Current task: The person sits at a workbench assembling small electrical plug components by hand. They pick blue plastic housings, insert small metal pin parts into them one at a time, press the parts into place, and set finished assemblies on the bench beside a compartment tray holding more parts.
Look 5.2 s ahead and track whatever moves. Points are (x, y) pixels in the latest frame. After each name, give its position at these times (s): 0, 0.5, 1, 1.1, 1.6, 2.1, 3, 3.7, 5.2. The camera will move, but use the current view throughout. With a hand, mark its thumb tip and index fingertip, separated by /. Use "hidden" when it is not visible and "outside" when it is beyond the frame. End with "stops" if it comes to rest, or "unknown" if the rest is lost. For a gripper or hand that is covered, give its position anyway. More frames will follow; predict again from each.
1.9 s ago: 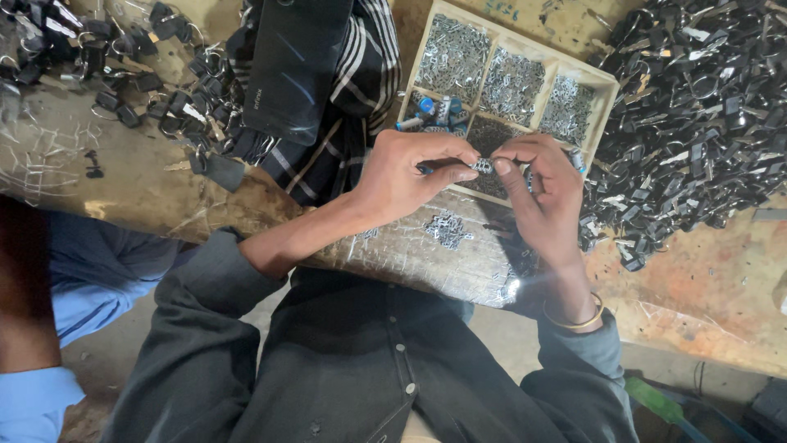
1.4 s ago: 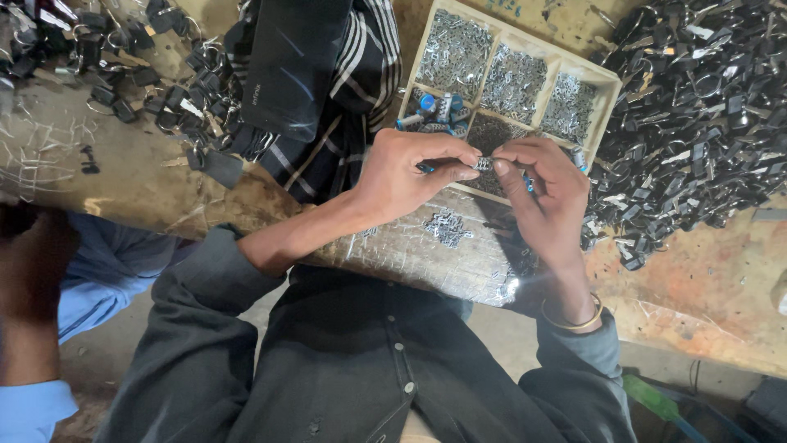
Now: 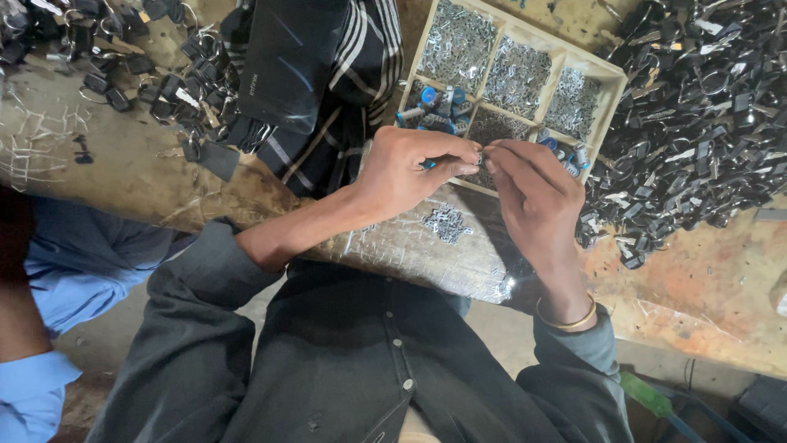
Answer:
blue-capped metal lock cylinder: (481, 158) (479, 155) (488, 158) (488, 158) (447, 218) (402, 281) (402, 269) (394, 265) (414, 276)
left hand: (469, 165)/(475, 152) (465, 166)/(473, 153) (472, 166)/(473, 150) (471, 165)/(474, 148) (429, 227)/(425, 214) (393, 289)/(393, 272) (393, 281)/(395, 266) (386, 278)/(384, 263) (402, 287)/(404, 276)
right hand: (492, 161)/(493, 149) (504, 175)/(488, 149) (544, 196)/(552, 179) (536, 226)/(540, 212) (499, 261)/(513, 242) (444, 281)/(472, 254) (413, 278)/(428, 272) (407, 276)/(421, 271) (422, 290)/(428, 287)

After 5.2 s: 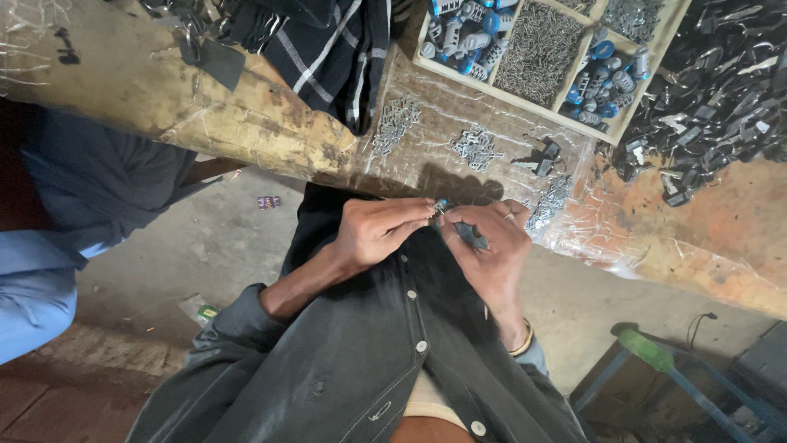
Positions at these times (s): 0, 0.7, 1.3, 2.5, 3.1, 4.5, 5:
blue-capped metal lock cylinder: (438, 207) (423, 201) (432, 202) (422, 201) (431, 204) (428, 200) (372, 174)
left hand: (424, 220)/(427, 207) (413, 216)/(413, 199) (416, 216)/(419, 202) (412, 214)/(412, 199) (422, 217)/(420, 200) (411, 212)/(415, 204) (365, 188)/(359, 174)
right hand: (446, 222)/(453, 218) (457, 229)/(466, 206) (437, 217)/(449, 199) (456, 221)/(465, 210) (445, 212)/(465, 208) (428, 217)/(436, 208) (401, 211)/(404, 193)

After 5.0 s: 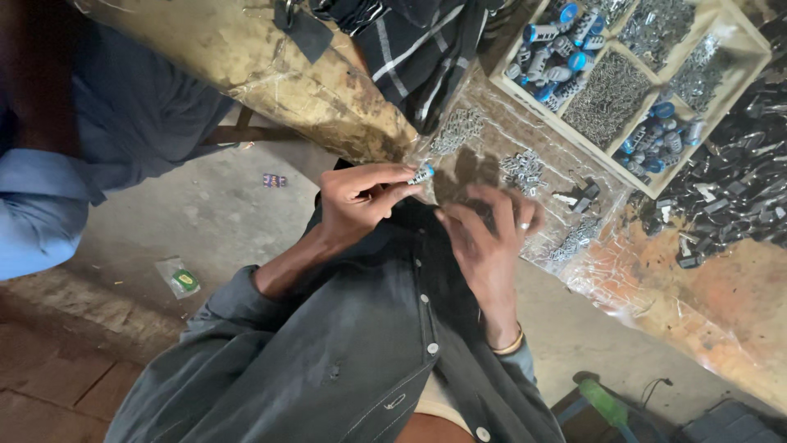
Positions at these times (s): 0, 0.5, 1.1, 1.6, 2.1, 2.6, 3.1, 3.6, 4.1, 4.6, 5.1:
blue-capped metal lock cylinder: (421, 175) (442, 197) (402, 174) (453, 202) (458, 212) (475, 237) (479, 223) (462, 219) hidden hidden hidden
black-headed key set: (580, 197) (580, 197) (580, 197) (580, 197) (580, 197) (580, 197) (504, 234) (483, 226) hidden hidden hidden
left hand: (410, 186)/(409, 172) (433, 209)/(431, 193) (396, 184)/(391, 169) (441, 211)/(445, 198) (440, 222)/(448, 212) (470, 248)/(478, 229) (472, 231)/(476, 212) (458, 228)/(463, 211) (459, 249)/(462, 224) (464, 254)/(476, 228) (535, 204)/(551, 184)
right hand: (439, 216)/(450, 199) (449, 214)/(454, 209) (425, 212)/(429, 199) (461, 217)/(471, 213) (452, 227)/(477, 203) (567, 216)/(592, 205) (510, 242)/(521, 229) (469, 225)/(481, 213) (687, 187)/(744, 167) (643, 240)/(668, 228) (654, 241)/(671, 230)

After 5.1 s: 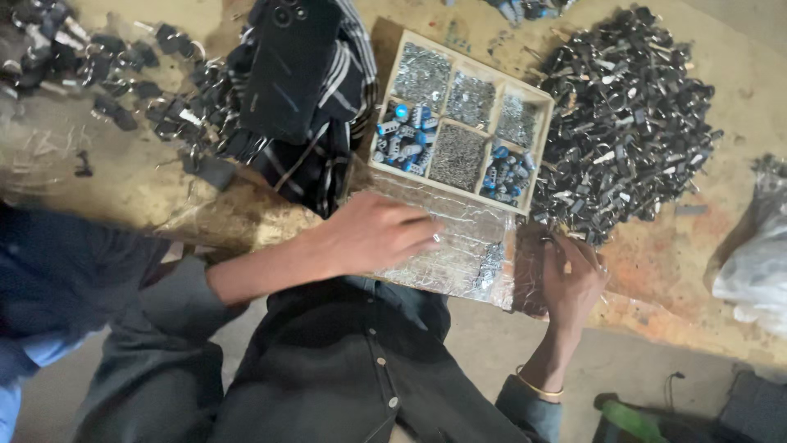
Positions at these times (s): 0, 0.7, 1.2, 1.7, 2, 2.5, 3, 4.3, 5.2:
black-headed key set: (552, 240) (546, 253) (510, 238) (471, 221) stops
left hand: (430, 247)/(437, 228) (520, 194)/(512, 178) (458, 171)/(470, 155) (447, 164)/(452, 143) (447, 162)/(452, 140) (447, 166)/(448, 147) (449, 167)/(446, 152) (449, 172)/(447, 153) (447, 165)/(450, 145)
right hand: (551, 248)/(558, 234) (537, 255)/(549, 263) (480, 225)/(490, 209) (468, 178)/(474, 168) (479, 171)/(488, 160) (467, 156)/(463, 152) (459, 159)/(458, 152) (460, 169)/(459, 156) (472, 161)/(470, 153)

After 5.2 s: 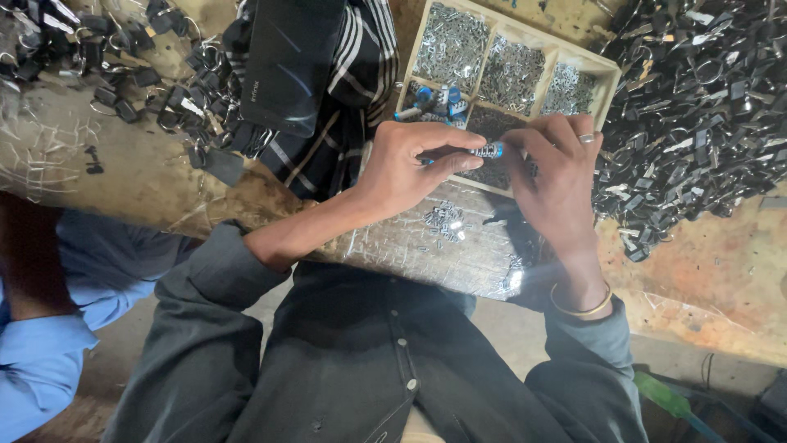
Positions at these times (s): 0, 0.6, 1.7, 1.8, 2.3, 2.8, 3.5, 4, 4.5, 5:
blue-capped metal lock cylinder: (487, 150) (486, 156) (479, 155) (483, 154) (484, 155) (481, 157) (490, 157) (486, 158) (488, 157) (481, 177)
left hand: (475, 164)/(481, 140) (476, 166)/(483, 143) (472, 165)/(476, 151) (472, 166)/(475, 152) (473, 167)/(476, 151) (468, 167)/(475, 155) (470, 166)/(474, 157) (472, 168)/(474, 156) (473, 167)/(474, 153) (464, 187)/(466, 171)
right hand: (507, 152)/(506, 144) (511, 147)/(515, 143) (491, 159)/(493, 147) (499, 157)/(502, 142) (496, 160)/(500, 148) (496, 168)/(494, 157) (510, 155)/(512, 145) (501, 165)/(502, 153) (543, 166)/(520, 139) (511, 244)/(520, 229)

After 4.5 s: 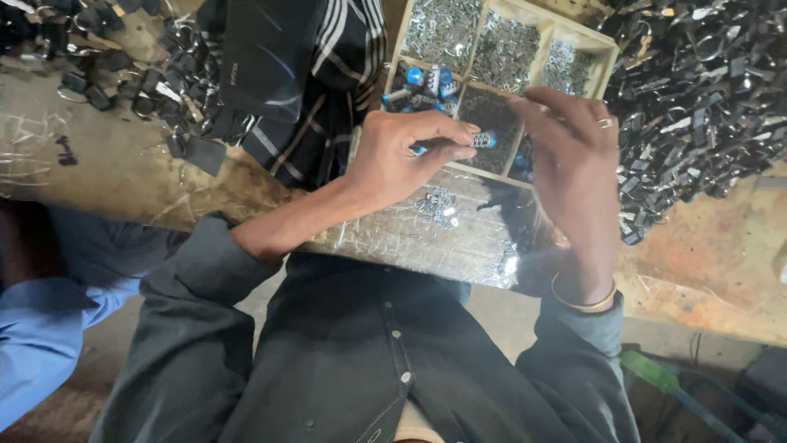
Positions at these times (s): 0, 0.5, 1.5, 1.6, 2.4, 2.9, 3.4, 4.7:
blue-capped metal lock cylinder: (482, 140) (475, 162) (397, 259) (397, 258) (397, 257) (396, 262) (392, 255) (384, 257)
left hand: (466, 151)/(468, 136) (457, 172)/(459, 156) (389, 271)/(389, 255) (388, 271)/(389, 254) (387, 270)/(388, 256) (383, 272)/(387, 258) (379, 267)/(381, 252) (376, 270)/(375, 257)
right hand: (539, 148)/(515, 121) (506, 230)/(515, 215) (448, 290)/(451, 284) (441, 289)/(448, 284) (408, 268)/(409, 258) (410, 280)/(411, 261) (413, 272)/(419, 266) (391, 270)/(397, 264)

